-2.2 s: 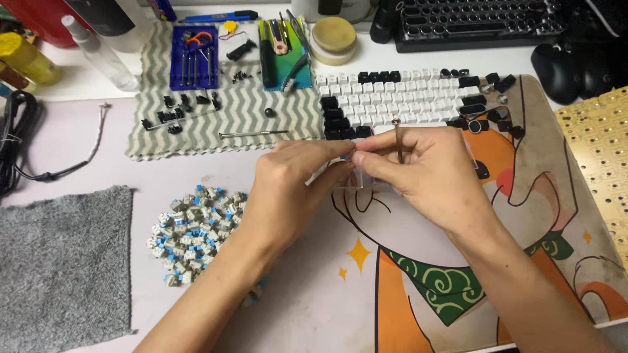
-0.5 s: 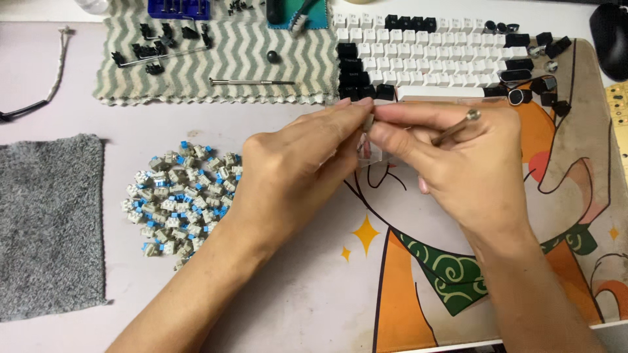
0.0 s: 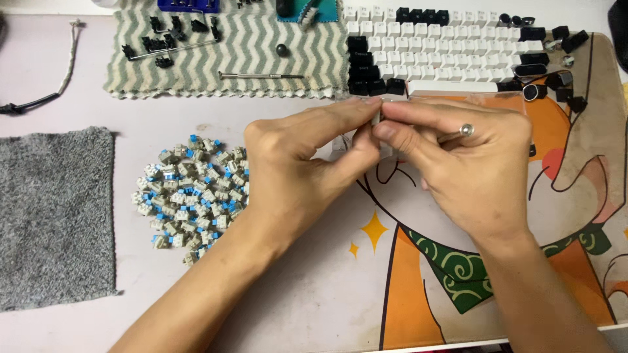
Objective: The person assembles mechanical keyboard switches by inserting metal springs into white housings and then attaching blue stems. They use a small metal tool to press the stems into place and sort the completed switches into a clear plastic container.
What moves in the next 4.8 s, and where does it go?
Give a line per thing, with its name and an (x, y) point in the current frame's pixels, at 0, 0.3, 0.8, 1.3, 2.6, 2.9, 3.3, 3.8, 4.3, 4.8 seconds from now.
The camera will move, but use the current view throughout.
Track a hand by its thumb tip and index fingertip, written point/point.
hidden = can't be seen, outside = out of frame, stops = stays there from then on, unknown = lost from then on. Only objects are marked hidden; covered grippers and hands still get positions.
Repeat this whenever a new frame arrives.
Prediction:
small metal screwdriver: (451, 135) (454, 127) (451, 123) (542, 84) (574, 95) (584, 90) (581, 88) hidden hidden hidden
clear plastic container of white housings: hidden hidden hidden (472, 134) (472, 134) (472, 134) (472, 134) (476, 135) (478, 142) (496, 144)
white switch bottom housing: (377, 117) (378, 110) (377, 113) (451, 67) hidden hidden hidden hidden hidden hidden
left hand: (373, 127)/(375, 109) (375, 119)/(375, 101) (361, 125)/(372, 108) (357, 114)/(366, 102) (457, 116)/(471, 109) (417, 129)/(424, 133) (420, 155)/(409, 154) (315, 114)/(341, 95) (224, 236)/(238, 206) (254, 256)/(259, 220)
right hand: (377, 124)/(385, 103) (383, 121)/(386, 97) (387, 120)/(380, 97) (455, 78)/(460, 53) (517, 87)/(511, 81) (530, 74)/(527, 63) (530, 72)/(527, 58) (450, 161)/(448, 89) (508, 170)/(497, 99) (520, 174)/(507, 121)

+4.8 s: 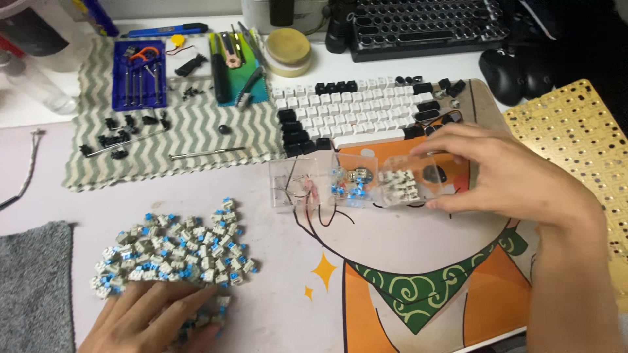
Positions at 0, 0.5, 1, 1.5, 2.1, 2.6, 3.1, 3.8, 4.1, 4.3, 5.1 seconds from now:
small metal screwdriver: hidden hidden (440, 154) (405, 161) (405, 161) (404, 173) (400, 168) (430, 157) (426, 176) (423, 190) (411, 255)
left hand: (217, 321)/(217, 284) (237, 323)/(231, 289) (246, 305)/(245, 298) (349, 302)/(341, 315) (214, 328)/(227, 290) (218, 331)/(232, 314) (208, 308)/(192, 299) unknown
right hand: (427, 205)/(411, 163) (429, 199)/(420, 139) (432, 166)/(422, 157) (404, 180)/(397, 166) (402, 174)/(402, 178) (405, 181)/(402, 196) (406, 170)/(397, 186) (420, 203)/(401, 152) (422, 203)/(406, 162) (416, 203)/(399, 160) (419, 244)/(391, 245)

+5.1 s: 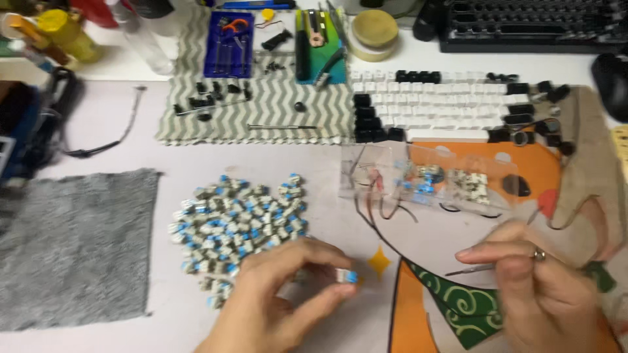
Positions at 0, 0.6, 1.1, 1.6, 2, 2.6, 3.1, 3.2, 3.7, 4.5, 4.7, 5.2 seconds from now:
small metal screwdriver: (491, 266) (508, 273) (491, 292) (479, 289) (473, 286) (469, 268) (453, 265) (453, 266) (454, 265) (477, 269) (476, 271) (479, 275)
white switch bottom housing: (343, 277) (415, 262) (413, 265) (409, 270) (412, 274) (408, 258) hidden hidden hidden (410, 252) (415, 259) (418, 265)
switch top with blue stem: (351, 277) hidden hidden (402, 267) (404, 272) (401, 257) hidden hidden hidden (402, 252) (407, 257) (409, 263)
left hand: (354, 290)/(352, 270) (412, 281)/(412, 242) (421, 282)/(416, 254) (426, 290)/(423, 260) (426, 294)/(425, 268) (417, 273)/(422, 248) (419, 274)/(422, 259) (420, 273)/(422, 260) (420, 270)/(423, 257) (412, 271)/(413, 229) (415, 275)/(422, 250) (421, 280)/(424, 254)
right hand: (506, 256)/(465, 252) (532, 278)/(502, 266) (514, 295)/(479, 287) (500, 296)/(465, 285) (491, 292)/(452, 284) (483, 266)/(446, 264) (467, 262)/(435, 262) (467, 262)/(435, 261) (469, 260)/(435, 261) (489, 271)/(462, 265) (484, 274)/(466, 269) (485, 278)/(466, 272)

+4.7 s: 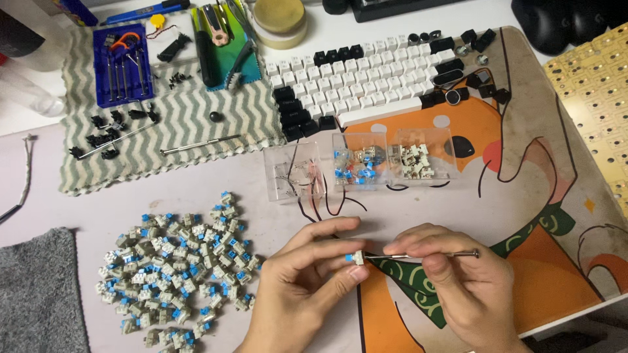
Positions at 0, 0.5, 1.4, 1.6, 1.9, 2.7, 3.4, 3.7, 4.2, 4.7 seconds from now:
small metal screwdriver: (422, 255) (425, 259) (419, 261) (417, 273) (415, 259) (445, 264) (455, 278) (453, 274) (444, 279) (433, 278)
white switch bottom housing: (359, 258) (364, 263) (363, 270) (362, 269) (362, 266) (370, 269) (372, 278) (372, 278) (374, 277) (367, 275)
switch top with blue stem: (350, 258) (354, 263) (356, 270) (355, 270) (355, 268) (361, 270) (362, 276) (364, 277) (365, 278) (359, 275)
left hand: (363, 275)/(363, 247) (370, 279)/(368, 250) (371, 276)/(372, 260) (368, 273)/(370, 261) (369, 271)/(371, 259) (370, 284)/(375, 261) (376, 297)/(370, 272) (373, 286)/(371, 270) (384, 295)/(379, 268) (380, 290)/(378, 269)
right hand: (429, 257)/(413, 255) (430, 262)/(413, 259) (415, 259)/(397, 265) (410, 267)/(394, 268) (408, 256)/(395, 258) (440, 264)/(434, 257) (454, 281)/(445, 270) (453, 280)/(450, 267) (438, 280)/(433, 272) (420, 279)/(416, 272)

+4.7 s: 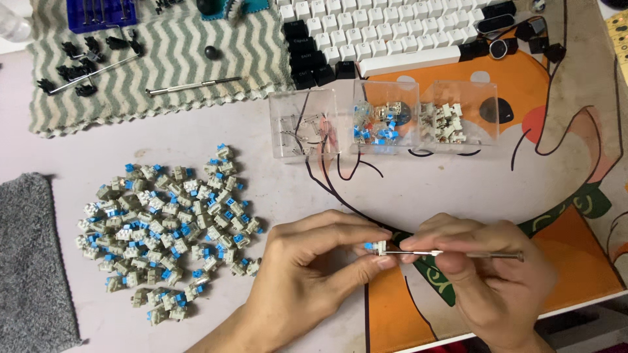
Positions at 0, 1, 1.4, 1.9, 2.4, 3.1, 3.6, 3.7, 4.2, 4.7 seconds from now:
small metal screwdriver: (454, 254) (409, 267) (436, 242) hidden hidden (568, 115) (576, 121) (572, 123) (568, 127) hidden
white switch bottom housing: (381, 247) (378, 250) (396, 234) (326, 114) (390, 72) hidden hidden hidden hidden hidden
switch top with blue stem: (371, 246) (361, 247) (357, 240) (369, 243) (361, 231) (377, 212) hidden hidden hidden hidden
left hand: (394, 264)/(395, 241) (377, 270)/(377, 238) (370, 263)/(370, 230) (384, 261)/(385, 237) (374, 244)/(378, 222) (383, 218)/(393, 199) (387, 90)/(418, 79) (384, 100)/(408, 90) (363, 95)/(376, 63) (200, 211)/(206, 190)
right hand: (440, 254)/(434, 246) (389, 239)/(381, 234) (394, 239)/(394, 224) (370, 116)/(326, 98) (434, 72)/(399, 53) (549, 88)/(560, 69) (554, 88)/(562, 76) (550, 92)/(559, 79) (545, 93)/(555, 83) (557, 115)/(542, 96)

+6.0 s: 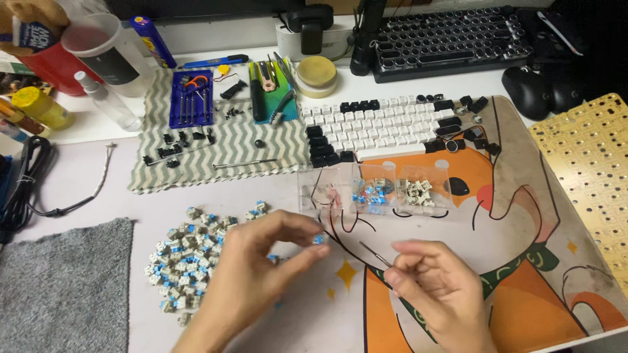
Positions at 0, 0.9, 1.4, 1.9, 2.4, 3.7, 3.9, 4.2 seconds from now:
small metal screwdriver: (390, 265) (398, 278) (398, 283) (395, 282) (393, 283) (394, 272) (395, 273) (394, 278)
white keyboard switch with blue stem: (320, 239) (359, 262) (363, 269) (363, 272) (362, 274) (355, 261) (357, 263) (359, 265)
left hand: (327, 253)/(320, 235) (368, 276)/(370, 259) (370, 288)/(372, 264) (371, 287)/(374, 266) (370, 288)/(374, 268) (365, 278)/(365, 257) (363, 271)/(366, 261) (366, 278)/(367, 252)
right hand: (393, 275)/(397, 255) (401, 280)/(399, 270) (402, 283)/(405, 273) (399, 283)/(404, 273) (399, 285)/(404, 276) (403, 272)/(403, 266) stops

